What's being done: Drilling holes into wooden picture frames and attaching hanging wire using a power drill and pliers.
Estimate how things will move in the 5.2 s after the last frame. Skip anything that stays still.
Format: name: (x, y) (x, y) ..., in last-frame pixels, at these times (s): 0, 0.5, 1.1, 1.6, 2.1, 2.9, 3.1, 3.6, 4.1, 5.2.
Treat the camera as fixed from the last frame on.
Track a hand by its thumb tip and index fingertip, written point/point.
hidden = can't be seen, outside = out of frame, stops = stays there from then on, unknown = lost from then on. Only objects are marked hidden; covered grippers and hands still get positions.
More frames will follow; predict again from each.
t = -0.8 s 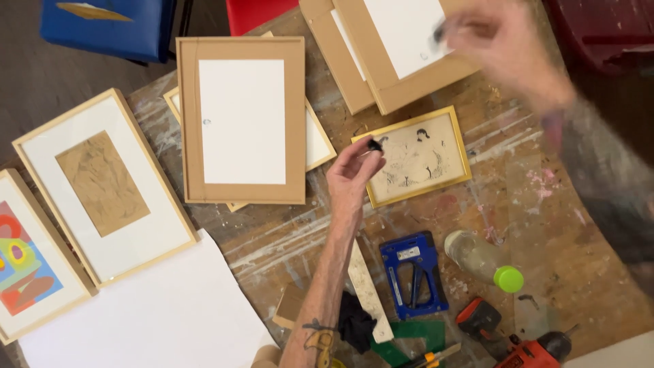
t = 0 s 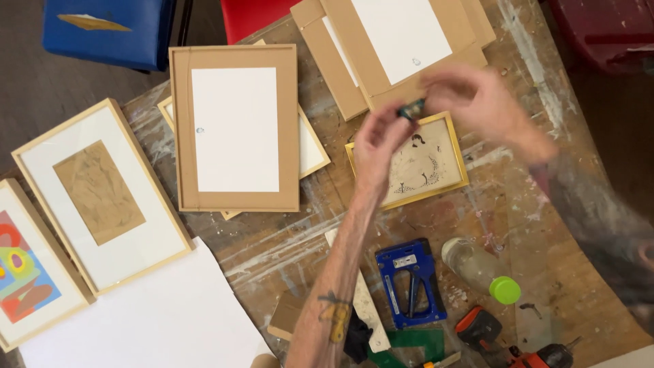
small dark green stamp: (415, 107) hidden hidden hidden hidden hidden hidden hidden hidden outside
small black stamp cap: (403, 112) hidden hidden hidden outside outside outside hidden hidden outside
brown-taped picture frame with narrow white backing: (335, 56) (335, 56) (335, 56) (336, 65) outside outside outside (154, 355) (153, 353) (160, 345)
brown-taped picture frame with stamped white backing: (401, 29) (402, 30) (408, 12) (364, 9) hidden hidden hidden hidden hidden hidden
left hand: (404, 122)/(394, 99) (354, 68)/(355, 81) (361, 60)/(362, 61) (340, 68)/(334, 66) outside/(72, 354) outside outside outside outside outside
right hand: (429, 86)/(427, 70) (475, 24)/(471, 31) (483, 46)/(484, 44) outside outside outside/(104, 363) (108, 353)/(143, 332) (149, 308)/(169, 297) (150, 304)/(167, 293) outside

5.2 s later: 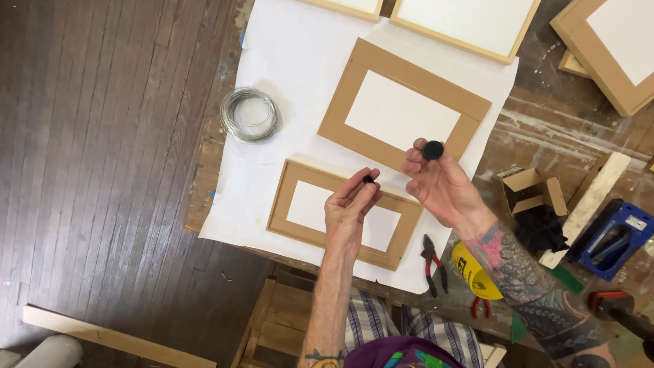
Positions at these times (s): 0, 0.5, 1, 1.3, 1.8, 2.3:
small dark green stamp: (432, 150) (434, 129) (413, 102) (412, 97) (421, 87) outside
small black stamp cap: (368, 180) (363, 188) (350, 198) (345, 200) (353, 198) (455, 179)
left hand: (376, 187)/(368, 170) (375, 196)/(363, 179) (359, 205)/(350, 190) (352, 206)/(346, 193) (361, 207)/(356, 193) (457, 179)/(455, 170)
right hand: (440, 145)/(422, 147) (437, 116)/(440, 116) (410, 107)/(415, 100) (410, 98)/(414, 101) (418, 92)/(423, 88) outside

